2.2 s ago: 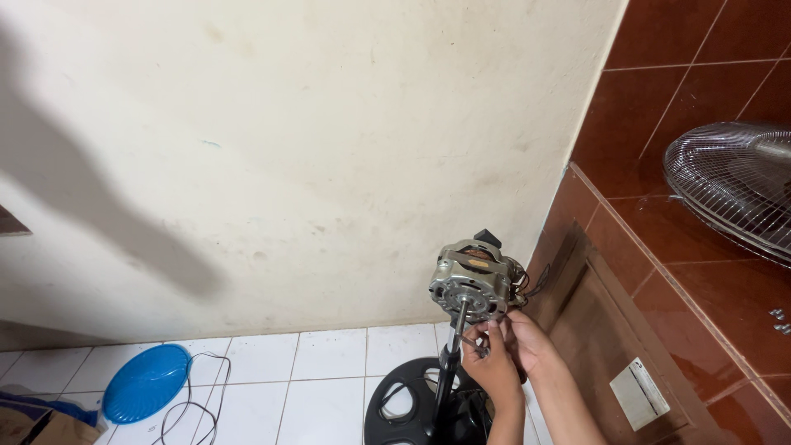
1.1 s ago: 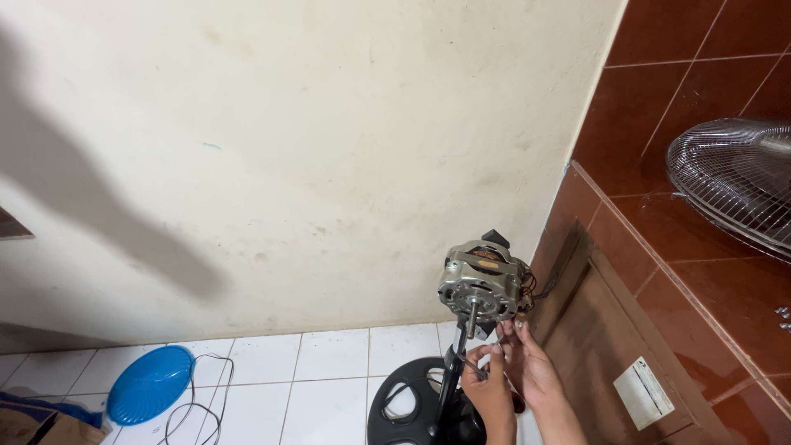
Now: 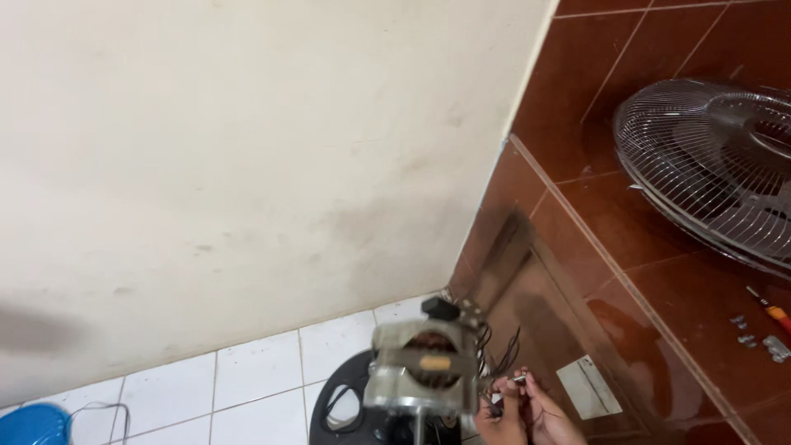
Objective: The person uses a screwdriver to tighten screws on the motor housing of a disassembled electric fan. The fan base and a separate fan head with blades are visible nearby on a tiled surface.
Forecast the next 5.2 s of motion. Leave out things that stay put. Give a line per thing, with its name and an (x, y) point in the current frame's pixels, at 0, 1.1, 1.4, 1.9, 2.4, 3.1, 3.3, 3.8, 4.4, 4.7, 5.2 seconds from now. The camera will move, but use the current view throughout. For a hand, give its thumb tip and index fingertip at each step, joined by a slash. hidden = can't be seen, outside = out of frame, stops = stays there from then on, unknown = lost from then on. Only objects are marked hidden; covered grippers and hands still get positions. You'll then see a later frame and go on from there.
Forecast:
screwdriver with red and black handle: (493, 407) (698, 380) (715, 383) (710, 382) (714, 384) (742, 396) (744, 395) (741, 395) (715, 387) (666, 369) (565, 362)
small silver bolt: (519, 378) (731, 386) (762, 392) (750, 402) (758, 398) (770, 392) (784, 374) (774, 366) outside stops
left hand: (512, 382)/(511, 381) (720, 387)/(714, 389) (737, 391)/(730, 396) (735, 391)/(739, 405) (739, 394)/(743, 407) (759, 400)/(763, 412) (757, 398)/(759, 408) (751, 399)/(760, 412) (725, 394)/(732, 400) (672, 372)/(673, 373) (576, 362)/(560, 357)
right hand: (533, 379)/(518, 373) (770, 409)/(775, 405) (771, 395)/(775, 391) (750, 425)/(762, 416) (755, 420)/(762, 406) (771, 401)/(769, 399) (781, 381)/(782, 381) (784, 381)/(773, 368) (775, 373)/(762, 365) (689, 378)/(670, 367) (553, 410)/(545, 378)

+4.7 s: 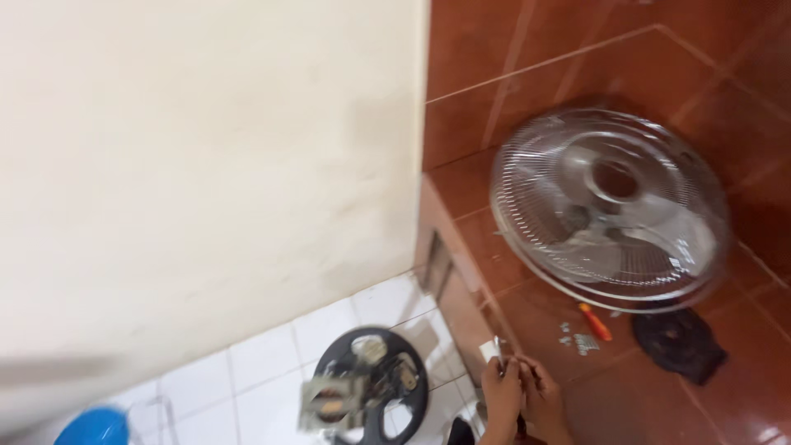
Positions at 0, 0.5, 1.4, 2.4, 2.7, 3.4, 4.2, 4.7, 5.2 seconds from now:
screwdriver with red and black handle: (502, 362) (419, 371) (588, 400) (617, 377) (616, 366) (615, 359) stops
metal fan motor on stand: (334, 403) (334, 403) (334, 403) (334, 403) (334, 403) (334, 403) (336, 383) stops
left hand: (513, 361)/(516, 360) (429, 369)/(424, 364) (587, 412)/(582, 394) (609, 390)/(606, 383) (582, 386)/(577, 377) (403, 391)/(405, 383) (303, 400)/(295, 383) (320, 389)/(302, 369) (323, 395)/(303, 372)
right hand: (522, 365)/(515, 356) (431, 392)/(433, 368) (586, 419)/(587, 410) (612, 389)/(625, 385) (603, 380)/(631, 371) (421, 387)/(415, 377) (379, 400)/(390, 371) stops

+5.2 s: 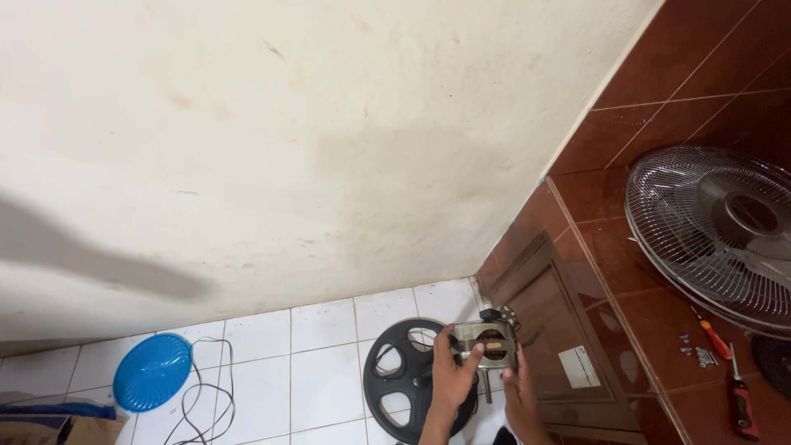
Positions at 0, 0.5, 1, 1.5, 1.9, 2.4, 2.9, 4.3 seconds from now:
left hand: (480, 346)/(450, 325) (494, 354)/(458, 343) (489, 348)/(454, 337) (484, 353)/(449, 333) (494, 370)/(469, 353) (493, 367)/(469, 353) (496, 366)/(470, 353) (508, 384)/(464, 349)
right hand: (507, 370)/(516, 346) (524, 339)/(513, 320) (523, 335)/(508, 319) (517, 351)/(510, 334) (510, 367)/(515, 340) (509, 364)/(514, 339) (509, 362)/(514, 337) (503, 392)/(521, 328)

